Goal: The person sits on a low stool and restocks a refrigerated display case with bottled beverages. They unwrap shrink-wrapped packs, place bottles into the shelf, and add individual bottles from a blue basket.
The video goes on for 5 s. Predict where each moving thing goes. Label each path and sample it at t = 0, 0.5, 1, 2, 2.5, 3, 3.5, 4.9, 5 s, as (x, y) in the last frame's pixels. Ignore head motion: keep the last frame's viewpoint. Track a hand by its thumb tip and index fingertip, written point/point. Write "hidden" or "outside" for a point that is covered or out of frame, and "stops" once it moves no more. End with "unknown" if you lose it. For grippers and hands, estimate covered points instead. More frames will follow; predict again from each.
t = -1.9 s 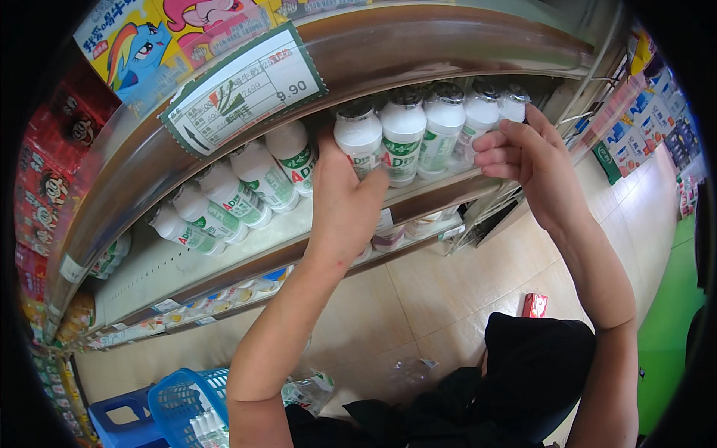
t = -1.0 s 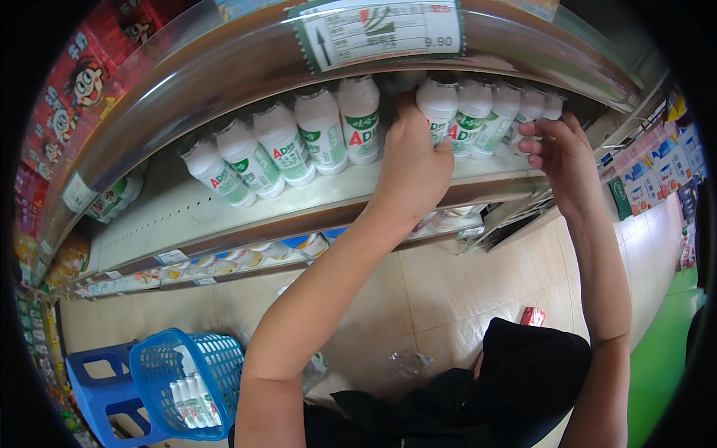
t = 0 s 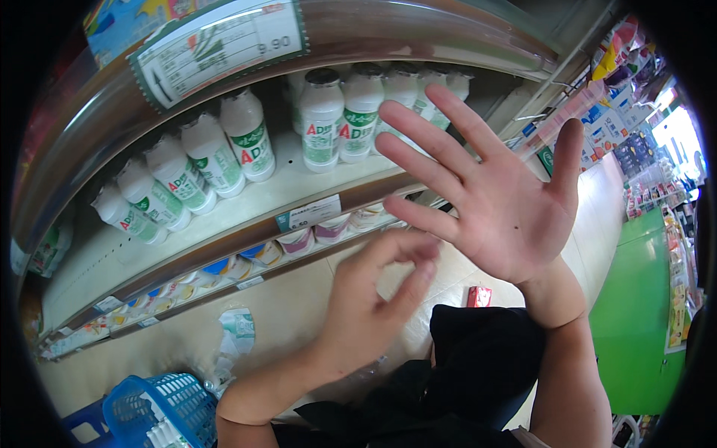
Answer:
five-pack of small white AD milk bottles: hidden hidden hidden hidden hidden hidden (237, 408) (241, 391) (245, 391)
left hand: (430, 279)/(434, 250) (467, 318)/(457, 302) (397, 279)/(417, 250) (394, 293)/(406, 278) (390, 297)/(402, 284) (382, 319)/(390, 311) (201, 365)/(194, 351) (246, 399)/(247, 390) (240, 400)/(245, 392)
right hand: (580, 113)/(423, 93) (553, 132)/(412, 112) (572, 129)/(435, 100) (462, 205)/(468, 180) (482, 285)/(469, 286) (606, 226)/(607, 215) unknown

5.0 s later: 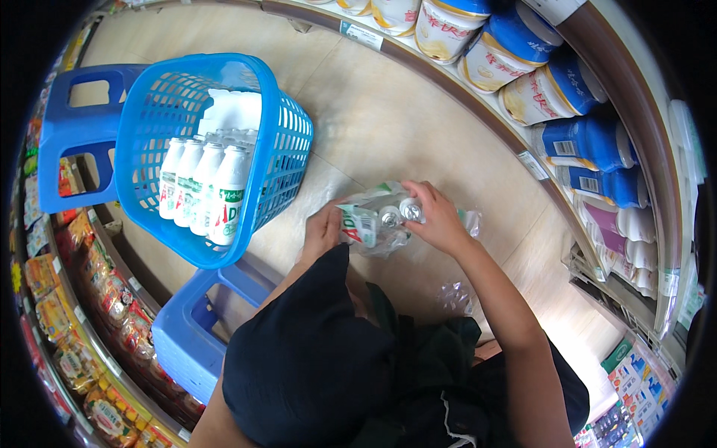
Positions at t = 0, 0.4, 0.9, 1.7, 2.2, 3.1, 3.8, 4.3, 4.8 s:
five-pack of small white AD milk bottles: (689, 174) (689, 174) (689, 174) hidden (685, 138) hidden hidden hidden hidden
five-pack of small white AD milk bottles: (379, 220) (406, 219) (508, 209) (627, 345) hidden hidden hidden hidden hidden
clear plastic wrapper with green print: (367, 224) (362, 217) (428, 314) (418, 294) stops
left hand: (338, 208)/(349, 203) (319, 198)/(332, 201) (396, 311)/(394, 310) unknown
right hand: (408, 222)/(406, 187) (439, 227)/(446, 211) (546, 203)/(551, 194) (600, 336)/(624, 310) (660, 353)/(681, 329) unknown

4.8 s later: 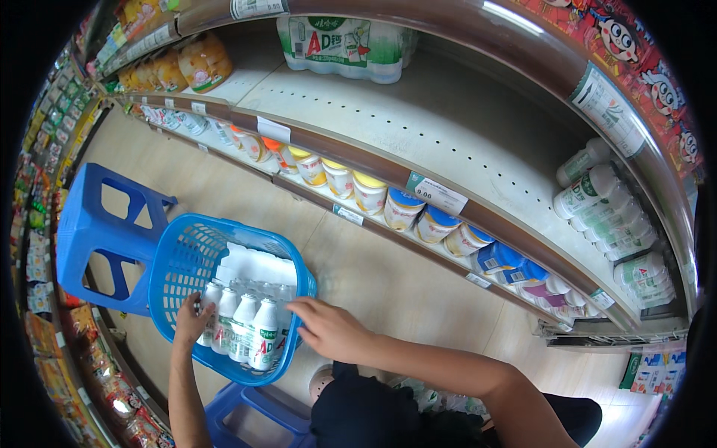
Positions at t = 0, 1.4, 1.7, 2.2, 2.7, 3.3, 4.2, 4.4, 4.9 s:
four-pack of large white AD milk bottles: (236, 325) (322, 161) (400, 149) (373, 219) (388, 329) (397, 334) (436, 290) (464, 203) (459, 113)
left hand: (213, 306)/(200, 296) (216, 202)/(201, 160) (302, 117)/(303, 89) (294, 135)/(335, 118) unknown
right hand: (304, 328)/(292, 305) (402, 236)/(434, 156) (463, 224)/(498, 165) (411, 350)/(472, 246) (433, 272)/(415, 233) (474, 264)/(452, 235) (536, 251)/(537, 211) (558, 177)/(552, 159) (561, 82)/(561, 75)

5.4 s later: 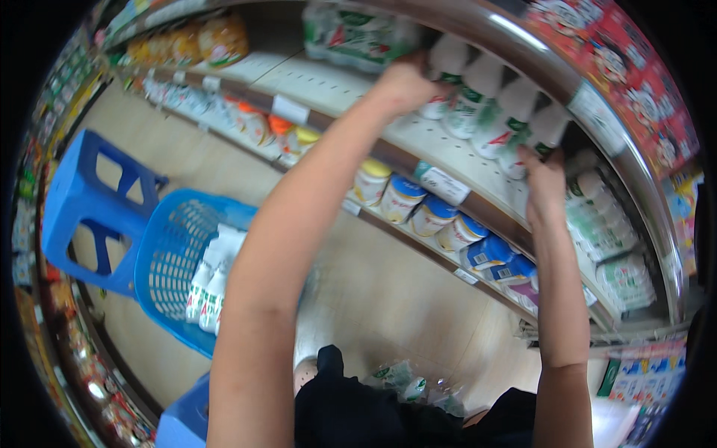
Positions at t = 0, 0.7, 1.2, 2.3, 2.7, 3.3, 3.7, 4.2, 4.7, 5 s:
four-pack of large white AD milk bottles: (491, 106) (511, 101) hidden (489, 95) (489, 95) (489, 95) hidden hidden hidden hidden
four-pack of large white AD milk bottles: (208, 297) (208, 297) (228, 311) (140, 256) (247, 217) (461, 116) (471, 119) (480, 121) (482, 128) (482, 128)
left hand: (450, 93)/(436, 65) (434, 114)/(433, 88) (214, 278)/(197, 270) (93, 256)/(93, 249) (129, 234)/(138, 197) (383, 89)/(374, 46) (424, 63)/(420, 52) (403, 59)/(392, 46) (223, 250)/(214, 253) (235, 272)/(222, 274)
right hand: (522, 143)/(537, 132) (567, 137)/(564, 128) (510, 265)/(522, 221) (418, 296)/(425, 256) (378, 274)/(420, 178) (494, 169)/(536, 137) (505, 165)/(541, 141) (539, 162)/(547, 146) (546, 235)/(559, 212) (468, 269)/(481, 234)

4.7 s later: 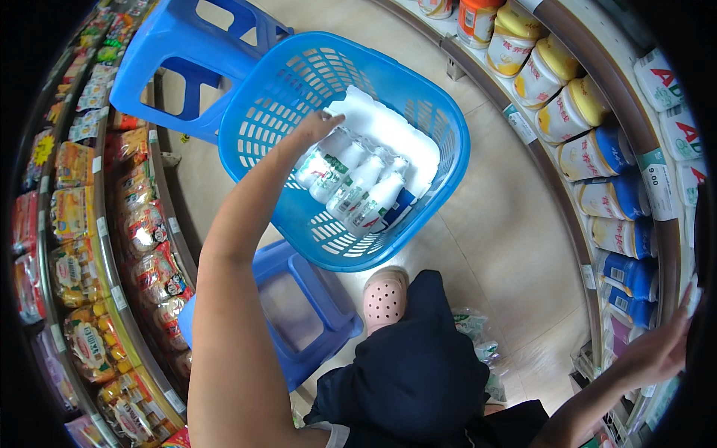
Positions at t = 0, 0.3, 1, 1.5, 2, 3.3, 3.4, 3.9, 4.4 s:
four-pack of large white AD milk bottles: (352, 185) (347, 187) (350, 183) (297, 91) hidden hidden hidden hidden hidden
left hand: (344, 117)/(330, 119) (351, 145)/(333, 143) (341, 145)/(337, 139) (235, 89)/(234, 81) unknown

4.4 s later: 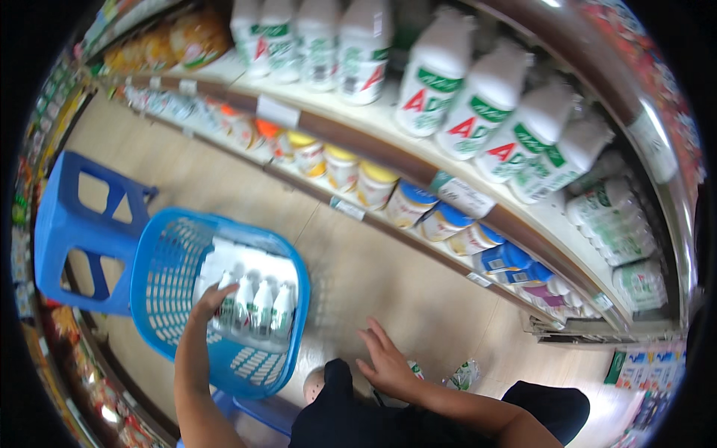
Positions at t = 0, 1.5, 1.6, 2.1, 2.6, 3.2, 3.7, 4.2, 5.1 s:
four-pack of large white AD milk bottles: (504, 118) (504, 118) (504, 118) (504, 118) (504, 118) (493, 117) (507, 99) (504, 98) hidden
four-pack of large white AD milk bottles: (253, 307) (487, 167) (489, 160) (492, 144) (486, 159) (399, 302) (385, 277) (460, 221) (488, 113)
left hand: (236, 285)/(233, 287) (358, 63)/(368, 58) (383, 53)/(386, 62) (400, 29)/(402, 54) (363, 73)/(353, 73) (251, 287)/(274, 243) (276, 241)/(292, 209) (320, 137)/(335, 118) (456, 36)/(437, 23)
right hand: (358, 363)/(360, 331) (516, 214)/(555, 161) (519, 216)/(564, 171) (516, 216)/(566, 169) (507, 240)/(565, 186) (528, 170)/(555, 142) (540, 140)/(557, 119) (544, 133)/(566, 117) (524, 178)/(552, 154)

